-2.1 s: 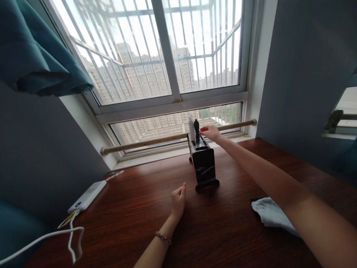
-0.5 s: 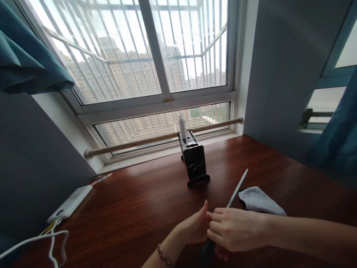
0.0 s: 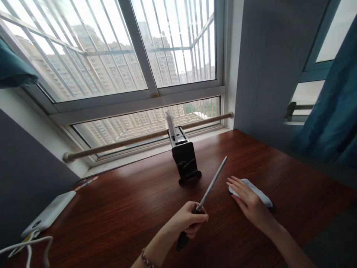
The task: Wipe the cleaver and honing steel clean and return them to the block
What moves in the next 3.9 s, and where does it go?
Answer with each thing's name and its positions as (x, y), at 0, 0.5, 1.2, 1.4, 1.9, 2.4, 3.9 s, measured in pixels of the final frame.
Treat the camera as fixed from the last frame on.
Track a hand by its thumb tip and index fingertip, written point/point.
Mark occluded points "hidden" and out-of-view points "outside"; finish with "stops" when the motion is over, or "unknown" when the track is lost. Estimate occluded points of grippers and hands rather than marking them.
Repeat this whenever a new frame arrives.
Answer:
honing steel with black handle: (204, 199) (204, 193) (210, 197) (208, 195) (213, 198) (211, 195) (212, 198)
light grey and black cloth: (252, 193) (243, 185) (220, 176) (222, 169) (228, 168) (228, 168) (227, 171)
left hand: (208, 217)/(204, 215) (210, 214)/(208, 218) (212, 216)/(206, 223) (208, 212)/(202, 219) (212, 206)/(208, 221) (204, 203)/(201, 218) (209, 221)/(205, 221)
right hand: (234, 200)/(225, 187) (249, 180)/(246, 178) (221, 168)/(219, 172) (224, 162)/(222, 164) (229, 164)/(227, 164) (229, 165)/(226, 164) (228, 168)/(226, 167)

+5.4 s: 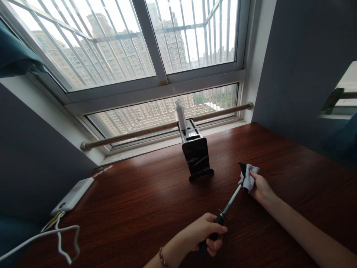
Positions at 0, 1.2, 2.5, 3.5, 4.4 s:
honing steel with black handle: (228, 205) (216, 191) (223, 198) (225, 200) (219, 194)
light grey and black cloth: (248, 176) (244, 172) (226, 198) hidden (223, 191)
left hand: (227, 233)/(221, 229) (217, 214)/(213, 213) (223, 218)/(221, 222) (221, 221)/(217, 226) (219, 213)/(217, 216)
right hand: (247, 171)/(245, 169) (251, 166)/(244, 161) (225, 200)/(222, 193) unknown

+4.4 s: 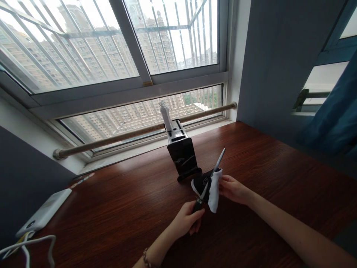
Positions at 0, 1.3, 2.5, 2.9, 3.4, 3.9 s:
honing steel with black handle: (205, 191) (212, 198) stops
light grey and black cloth: (208, 188) (208, 199) stops
left hand: (205, 210)/(204, 213) (205, 222)/(209, 220) (203, 224)/(209, 217) stops
right hand: (218, 180)/(212, 181) (209, 207)/(207, 196) stops

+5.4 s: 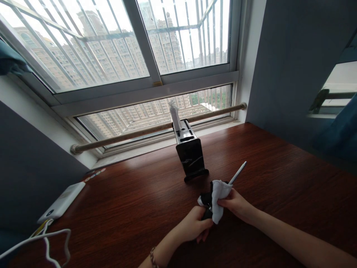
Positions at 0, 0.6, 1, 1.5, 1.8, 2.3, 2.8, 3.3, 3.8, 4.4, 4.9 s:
light grey and black cloth: (216, 198) (216, 198) (222, 184) (239, 164) (243, 164) (246, 162) (249, 162) (252, 160) (253, 160) (250, 159) (248, 159)
left hand: (211, 224)/(213, 225) (210, 224)/(213, 225) (214, 219)/(211, 222) (216, 219)/(211, 223) (216, 219)/(210, 225) (212, 207)/(210, 223) (216, 214)/(211, 226) stops
right hand: (217, 202)/(213, 190) (218, 202)/(213, 191) (224, 183)/(221, 180) (239, 163)/(237, 164) (242, 162)/(240, 163) (246, 160)/(244, 160) (249, 157)/(248, 158) (253, 157)/(251, 156) (253, 157)/(254, 159) (250, 157)/(252, 159) (245, 160)/(249, 160)

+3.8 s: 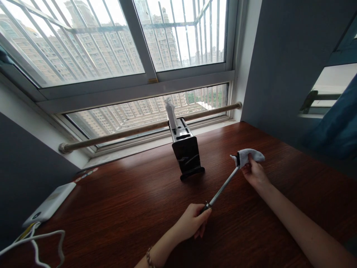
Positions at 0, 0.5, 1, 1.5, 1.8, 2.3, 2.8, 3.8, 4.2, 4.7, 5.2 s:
honing steel with black handle: (215, 198) (214, 197) (213, 196) (215, 198) (213, 196) (211, 192) (211, 192) (215, 200) (215, 196) stops
light grey and black cloth: (247, 157) (245, 157) (242, 157) (241, 158) (240, 157) (239, 158) (240, 157) (215, 194) (220, 184) (239, 162) (240, 161)
left hand: (211, 210)/(206, 222) (211, 209)/(206, 222) (211, 208)/(206, 221) (212, 210)/(207, 222) (211, 209)/(206, 220) (207, 203)/(203, 216) (206, 202)/(203, 216) (211, 213)/(212, 221) (211, 208)/(208, 219) stops
right hand: (247, 155)/(248, 156) (244, 154)/(246, 156) (240, 157)/(244, 157) (240, 157)/(243, 157) (238, 158)/(241, 159) (239, 160)/(240, 156) (241, 162)/(241, 156) (214, 207)/(211, 197) (217, 190)/(215, 185) (237, 158)/(237, 160) (239, 158)/(240, 160)

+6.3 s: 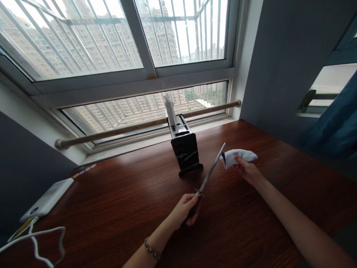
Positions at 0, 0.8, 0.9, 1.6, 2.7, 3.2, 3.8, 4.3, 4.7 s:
honing steel with black handle: (204, 185) (212, 191) (212, 190) (210, 190) (209, 190) (201, 183) (207, 184) (200, 182) (212, 190)
light grey and black cloth: (238, 157) (216, 188) (216, 188) (240, 155) (214, 189) (216, 189) (208, 199) (220, 175) (216, 184)
left hand: (199, 193)/(199, 208) (208, 202)/(208, 213) (208, 201)/(208, 211) (206, 199)/(201, 212) (204, 199)/(204, 213) (201, 194)/(200, 205) (205, 200)/(204, 212) (199, 192)/(199, 203) (207, 203)/(203, 213)
right hand: (235, 157)/(235, 155) (212, 196)/(216, 196) (213, 193)/(215, 194) (236, 156)/(238, 155) (215, 195)/(211, 194) (215, 195)/(210, 190) (212, 203)/(202, 198) (219, 178)/(218, 181) (216, 189)/(212, 185)

